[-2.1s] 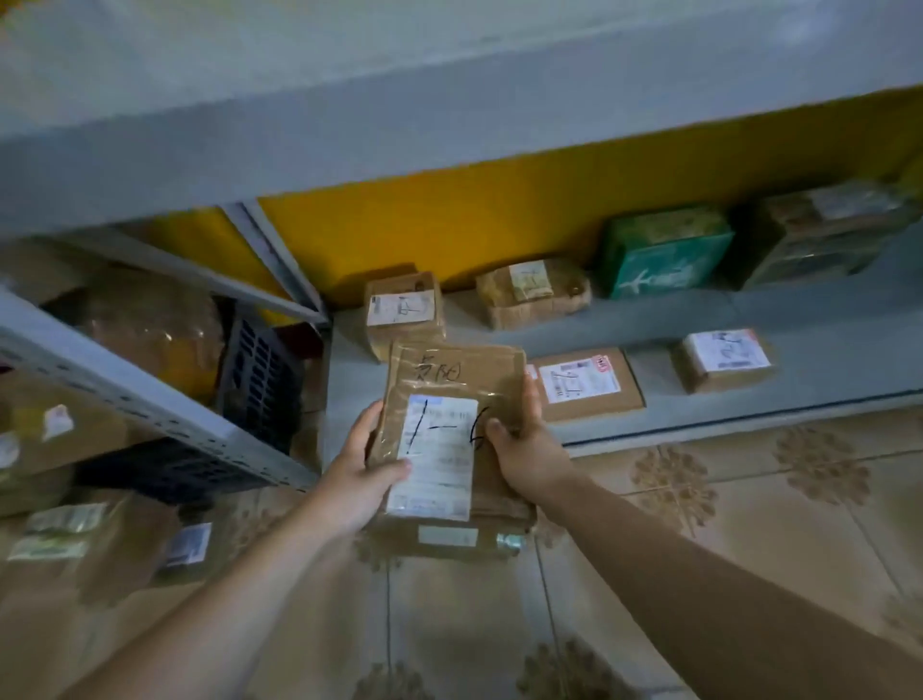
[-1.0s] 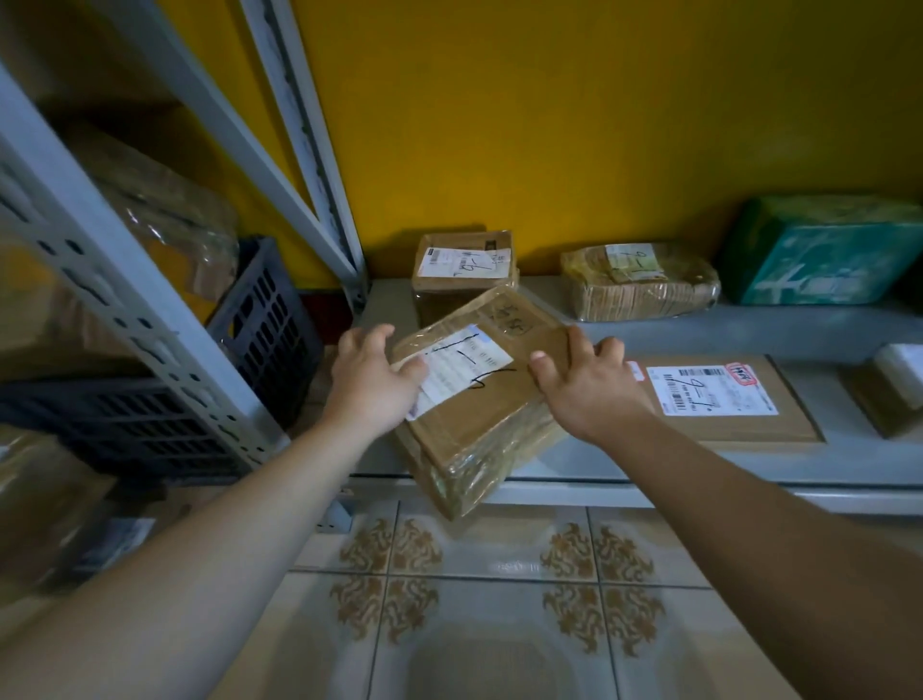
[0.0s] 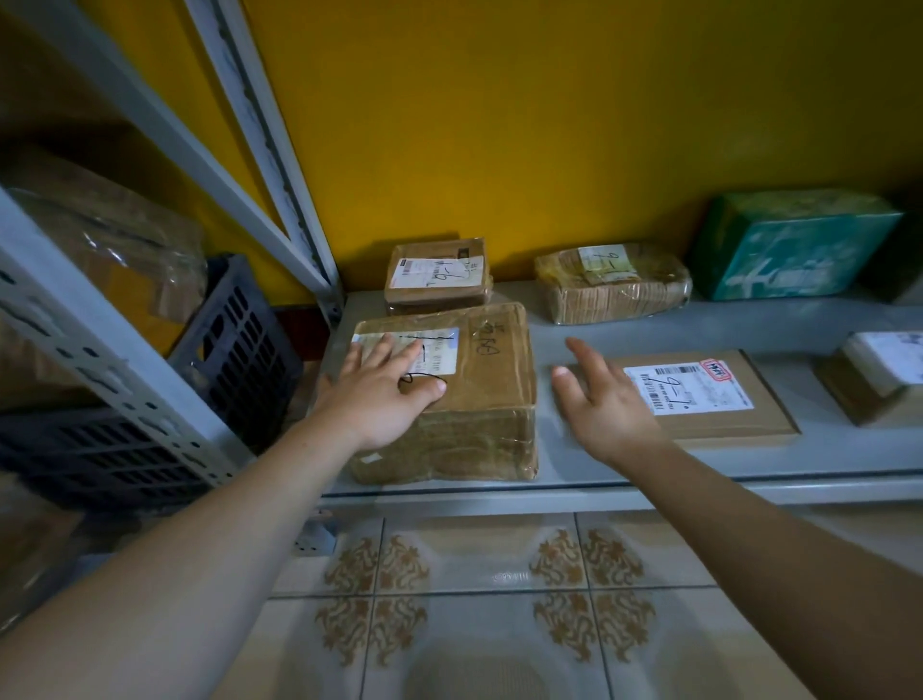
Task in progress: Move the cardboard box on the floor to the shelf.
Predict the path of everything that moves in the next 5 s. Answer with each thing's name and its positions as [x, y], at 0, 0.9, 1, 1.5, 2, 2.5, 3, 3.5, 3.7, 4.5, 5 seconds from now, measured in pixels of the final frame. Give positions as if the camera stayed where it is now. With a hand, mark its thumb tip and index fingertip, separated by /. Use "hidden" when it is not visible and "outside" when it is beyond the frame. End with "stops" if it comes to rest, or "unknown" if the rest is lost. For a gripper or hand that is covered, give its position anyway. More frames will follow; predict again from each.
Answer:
left hand: [442, 374]/[418, 335] [473, 326]/[437, 303] [474, 299]/[442, 281] [451, 287]/[439, 266] [486, 301]/[461, 278] [518, 356]/[485, 314] [548, 343]/[509, 286] unknown
right hand: [556, 366]/[570, 333] [603, 413]/[627, 376] [602, 413]/[626, 376] [600, 415]/[625, 375] [605, 415]/[626, 376] [602, 415]/[625, 378] [684, 292]/[718, 261] unknown

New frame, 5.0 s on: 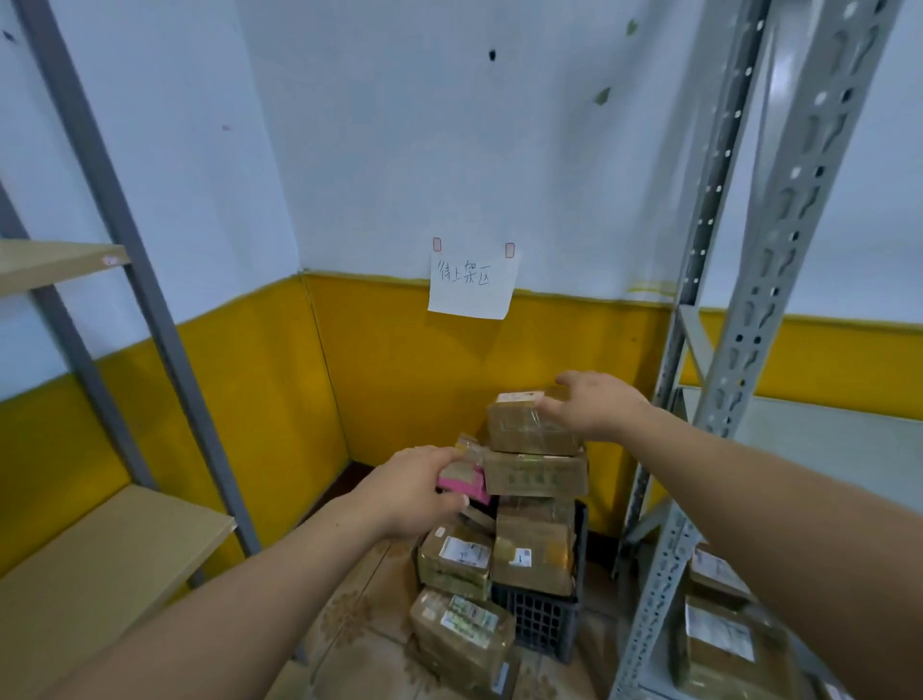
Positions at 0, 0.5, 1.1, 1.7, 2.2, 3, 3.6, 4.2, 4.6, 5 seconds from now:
clear-taped cardboard box with white label marked 1-5: [531, 423] [531, 423] [534, 412] [536, 426] [518, 372] [504, 330] [523, 329] outside hidden hidden
left hand: [470, 493]/[467, 440] [481, 416]/[481, 399] [490, 395]/[488, 392] [506, 404]/[495, 394] [476, 351]/[464, 332] [440, 332]/[425, 298] [427, 348]/[417, 274] outside unknown
right hand: [531, 395]/[556, 373] [536, 371]/[557, 367] [548, 375]/[564, 382] [547, 388]/[575, 376] [529, 348]/[563, 342] [530, 316]/[574, 282] [519, 319]/[586, 272] outside unknown

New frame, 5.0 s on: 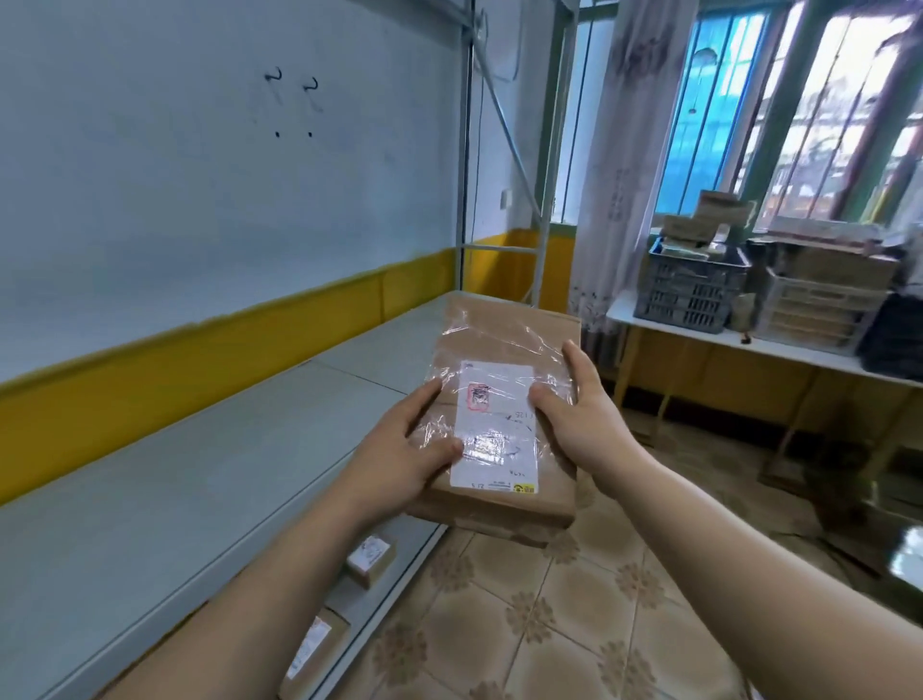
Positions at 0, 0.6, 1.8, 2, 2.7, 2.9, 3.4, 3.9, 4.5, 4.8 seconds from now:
clear-taped cardboard box with white label marked 1-5: [500, 416] [537, 340] [432, 320] [434, 324] [458, 306] [439, 321] [395, 325] [382, 312] [369, 309] [363, 309]
left hand: [459, 436]/[441, 367] [515, 341]/[507, 310] [423, 327]/[403, 316] [425, 333]/[401, 323] [448, 318]/[424, 308] [429, 331]/[406, 321] [365, 333]/[353, 326] [374, 327]/[348, 323] [361, 382]/[331, 386] [361, 383]/[330, 387]
right hand: [530, 379]/[567, 335] [559, 317]/[582, 299] [431, 311]/[432, 300] [426, 318]/[421, 305] [446, 304]/[437, 290] [431, 316]/[423, 302] [404, 319]/[400, 308] [386, 316]/[379, 309] [372, 320]/[357, 312] [365, 321]/[350, 312]

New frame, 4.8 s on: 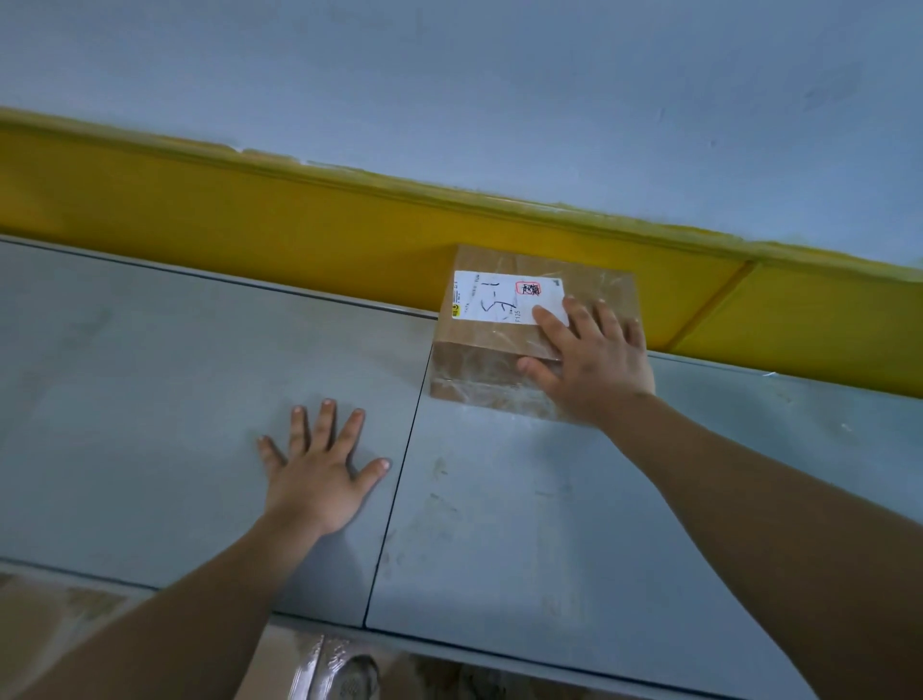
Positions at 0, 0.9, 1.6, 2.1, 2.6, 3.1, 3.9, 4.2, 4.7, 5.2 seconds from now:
clear-taped cardboard box with white label marked 1-5: [537, 332] [536, 344] [430, 373] stops
left hand: [385, 453]/[356, 404] [344, 420]/[331, 381] outside unknown
right hand: [519, 357]/[539, 304] [502, 345]/[538, 280] outside/[83, 182] unknown

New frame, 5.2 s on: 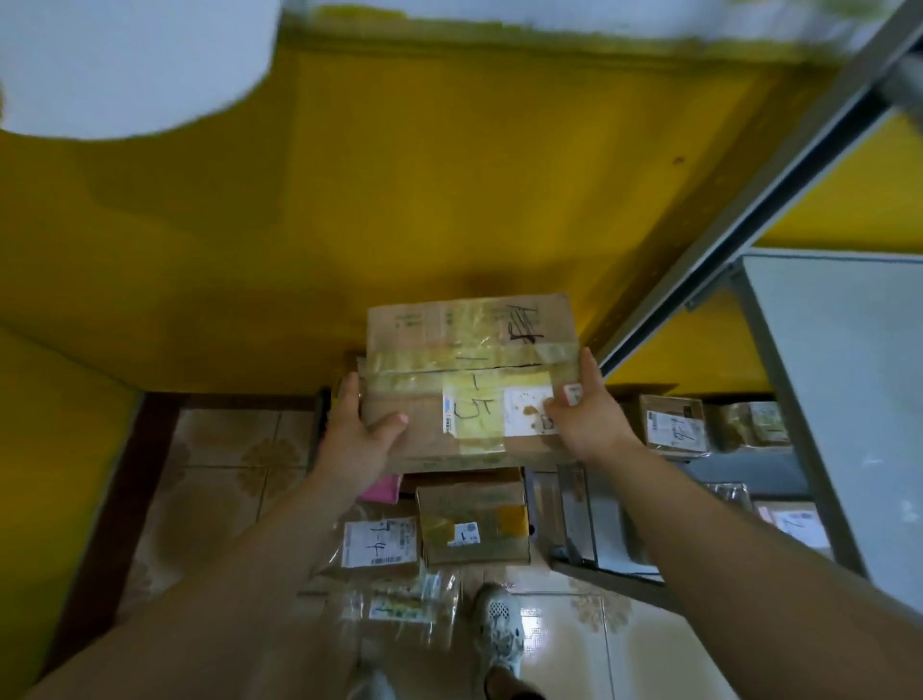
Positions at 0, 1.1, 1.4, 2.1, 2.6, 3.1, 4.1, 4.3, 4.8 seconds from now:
yellow-taped cardboard box marked 1-5: [472, 381] [429, 519] hidden hidden hidden hidden hidden hidden outside

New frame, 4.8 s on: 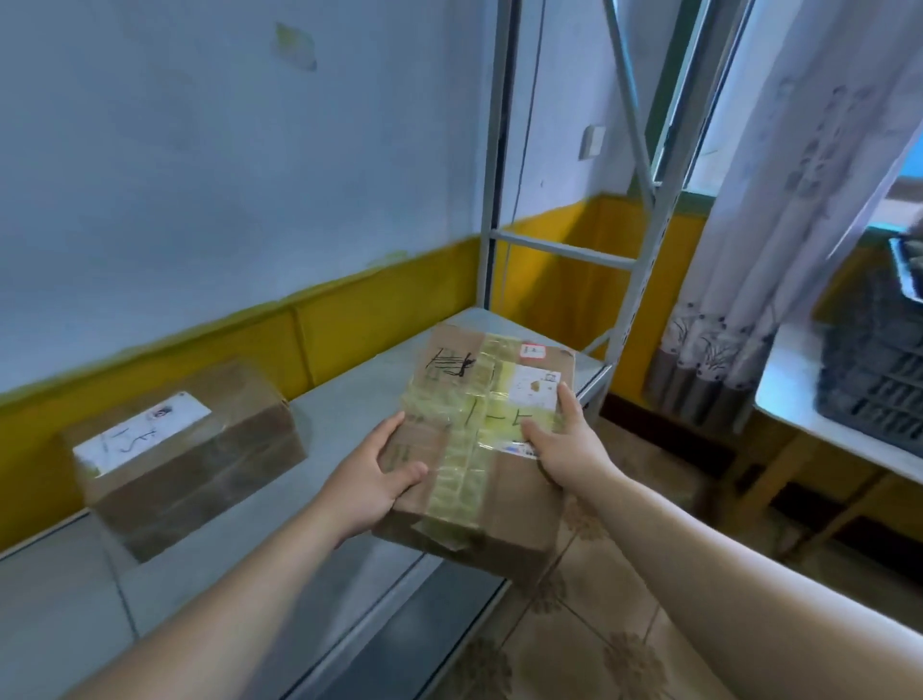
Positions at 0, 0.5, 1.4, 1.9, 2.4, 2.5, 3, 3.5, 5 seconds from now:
yellow-taped cardboard box marked 1-5: [480, 445] [428, 414] [431, 366] [425, 363] [390, 348] [390, 347] [395, 347] [395, 347] hidden
left hand: [424, 457]/[402, 405] [391, 422]/[367, 394] [446, 382]/[384, 388] [332, 396]/[293, 374] [287, 398]/[237, 386] [291, 402]/[238, 387] [292, 404]/[242, 390] [297, 412]/[251, 389] [39, 673]/outside
right hand: [529, 413]/[563, 375] [460, 389]/[474, 362] [446, 355]/[446, 335] [422, 393]/[413, 360] [384, 374]/[379, 347] [384, 375]/[378, 347] [390, 375]/[383, 349] [391, 379]/[381, 349] [45, 487]/[53, 429]

